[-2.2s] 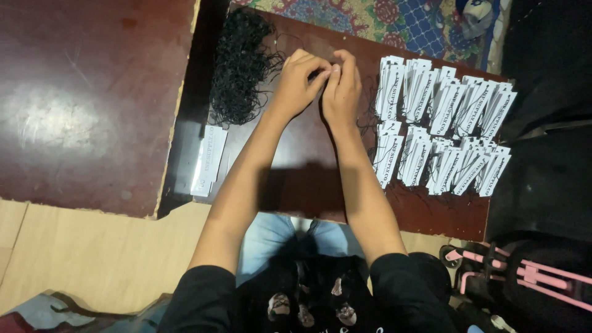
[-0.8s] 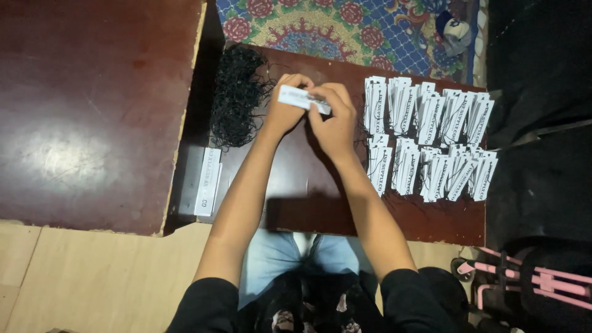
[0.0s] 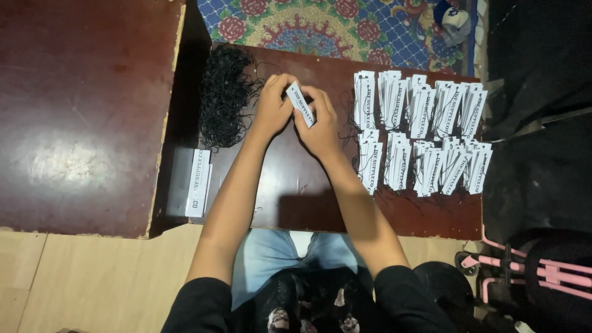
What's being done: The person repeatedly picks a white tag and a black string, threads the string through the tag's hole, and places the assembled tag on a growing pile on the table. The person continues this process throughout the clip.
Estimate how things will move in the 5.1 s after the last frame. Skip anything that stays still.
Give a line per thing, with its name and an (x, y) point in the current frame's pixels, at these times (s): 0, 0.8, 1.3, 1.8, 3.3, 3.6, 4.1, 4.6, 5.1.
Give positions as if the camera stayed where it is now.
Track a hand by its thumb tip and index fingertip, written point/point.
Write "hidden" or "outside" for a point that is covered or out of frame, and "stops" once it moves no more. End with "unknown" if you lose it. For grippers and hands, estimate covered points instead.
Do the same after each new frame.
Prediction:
white printed tag: (301, 104) (305, 92) (309, 97) stops
right hand: (295, 109)/(301, 89) (306, 102)/(308, 80) (307, 100)/(307, 78) (307, 99)/(309, 77) (305, 100)/(310, 82) (304, 102)/(309, 81) (305, 102)/(309, 82) (308, 100)/(310, 79) (312, 100)/(307, 80)

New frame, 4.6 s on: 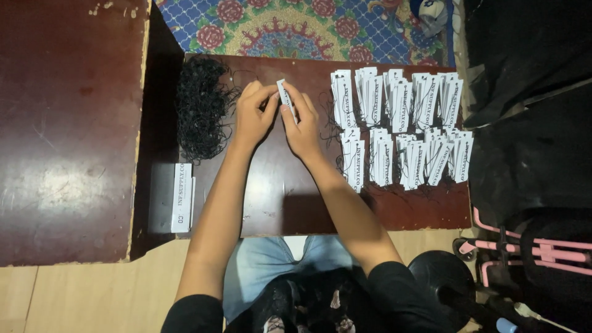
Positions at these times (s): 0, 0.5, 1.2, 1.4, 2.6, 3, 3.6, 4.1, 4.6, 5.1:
white printed tag: (288, 100) (285, 100) (283, 104) (282, 104) (286, 115) (269, 91) (263, 91) (260, 87) (266, 87) (260, 87)
left hand: (278, 92)/(283, 89) (274, 91)/(279, 88) (271, 88)/(277, 87) (270, 89)/(276, 88) (283, 97)/(287, 100) (253, 79)/(257, 79) (244, 77)/(246, 74) (239, 76)/(240, 72) (263, 84)/(252, 71) (258, 83)/(241, 67)
right hand: (285, 104)/(284, 84) (288, 104)/(281, 85) (283, 107)/(278, 84) (280, 107)/(277, 84) (291, 102)/(289, 107) (280, 129)/(273, 144) (278, 118)/(274, 115) (272, 113)/(275, 104) (280, 110)/(281, 100) (280, 110)/(282, 103)

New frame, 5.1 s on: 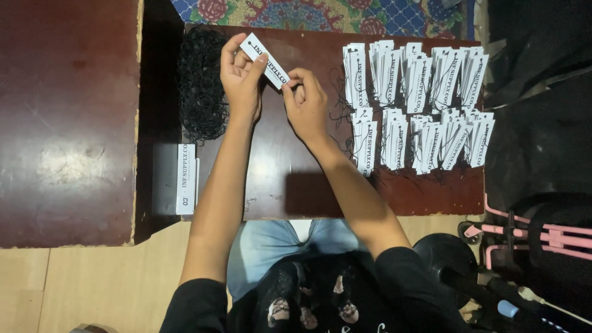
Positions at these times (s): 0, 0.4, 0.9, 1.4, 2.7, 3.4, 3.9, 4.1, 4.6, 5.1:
white printed tag: (265, 61) (264, 62) (271, 60) (274, 58) (276, 59) (417, 106) (371, 143) (370, 142) (365, 148) (365, 148)
left hand: (263, 57)/(245, 39) (263, 56)/(246, 38) (273, 60)/(261, 43) (284, 66)/(282, 64) (286, 66)/(283, 62) (270, 50)/(282, 60) (276, 51)/(285, 59) (273, 50)/(284, 58) (205, 61)/(246, 57) (198, 54)/(239, 56)
right hand: (287, 87)/(289, 79) (287, 87)/(287, 75) (289, 85)/(286, 77) (293, 84)/(295, 74) (282, 86)/(286, 77) (403, 140)/(412, 139) (366, 166)/(372, 163) (361, 164)/(368, 162) (313, 139)/(317, 134) (255, 73)/(251, 64)

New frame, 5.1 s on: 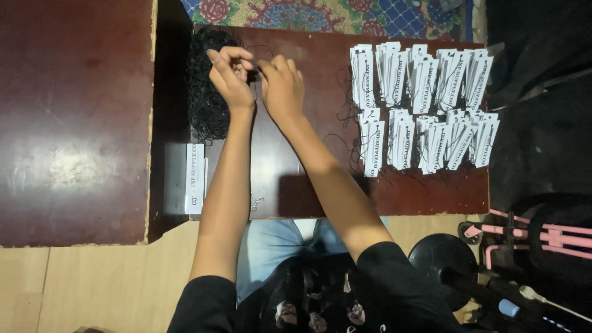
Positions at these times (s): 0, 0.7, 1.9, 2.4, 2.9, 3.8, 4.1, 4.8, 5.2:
white printed tag: (195, 179) (195, 179) (195, 179) (194, 162) (298, 72) (295, 73) (296, 81) (299, 81) (300, 83)
black string: (260, 57) (278, 72) (285, 100) (284, 99) (288, 98) (291, 97) (291, 98) hidden hidden
left hand: (211, 56)/(249, 57) (270, 49)/(281, 54) (289, 69)/(291, 72) (285, 66)/(292, 72) (280, 62)/(290, 71) (284, 69)/(295, 61) (290, 73)/(303, 67) (295, 74)/(305, 72) (292, 82)/(310, 68)
right hand: (264, 74)/(259, 65) (287, 83)/(279, 78) (204, 154)/(204, 148) (200, 159)/(209, 157) (302, 81)/(299, 63) (296, 76)/(294, 64) (299, 75)/(299, 69) (303, 75)/(301, 73) (302, 74)/(302, 73)

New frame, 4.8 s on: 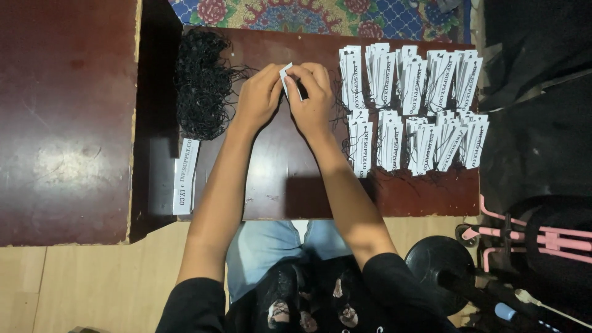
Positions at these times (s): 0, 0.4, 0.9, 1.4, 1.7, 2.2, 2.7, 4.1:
right hand: (290, 76)/(287, 74) (289, 75)/(289, 74) (292, 75)/(289, 76) (294, 75)/(294, 79) (290, 80)/(291, 88) (295, 75)/(290, 71) stops

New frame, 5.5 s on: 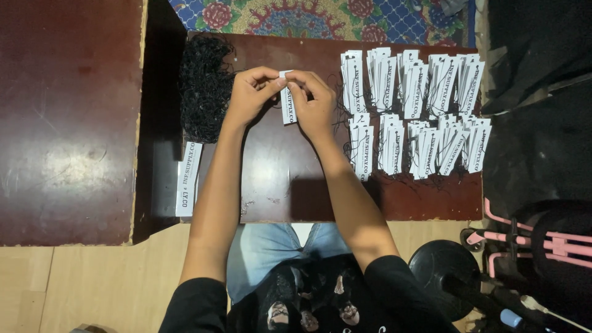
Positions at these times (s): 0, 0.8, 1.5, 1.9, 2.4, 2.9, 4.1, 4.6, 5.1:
white printed tag: (288, 97) (289, 99) (292, 100) (291, 101) (292, 101) (293, 102) (283, 95) (272, 85) (249, 69)
black string: (275, 100) (276, 100) (279, 101) (279, 102) (280, 101) (279, 102) (287, 79) (274, 77) (270, 81)
left hand: (287, 80)/(286, 76) (291, 86)/(287, 78) (288, 83)/(287, 82) (287, 83)/(287, 84) (287, 83)/(287, 84) (288, 83)/(288, 85) (277, 72)/(281, 73) (261, 62)/(264, 63) (225, 53)/(228, 51)
right hand: (292, 81)/(286, 75) (292, 83)/(284, 78) (293, 82)/(287, 78) (295, 81)/(289, 79) (295, 82)/(288, 80) (294, 83)/(289, 77) (293, 80)/(295, 73) (291, 92)/(278, 86) (305, 97)/(296, 102)

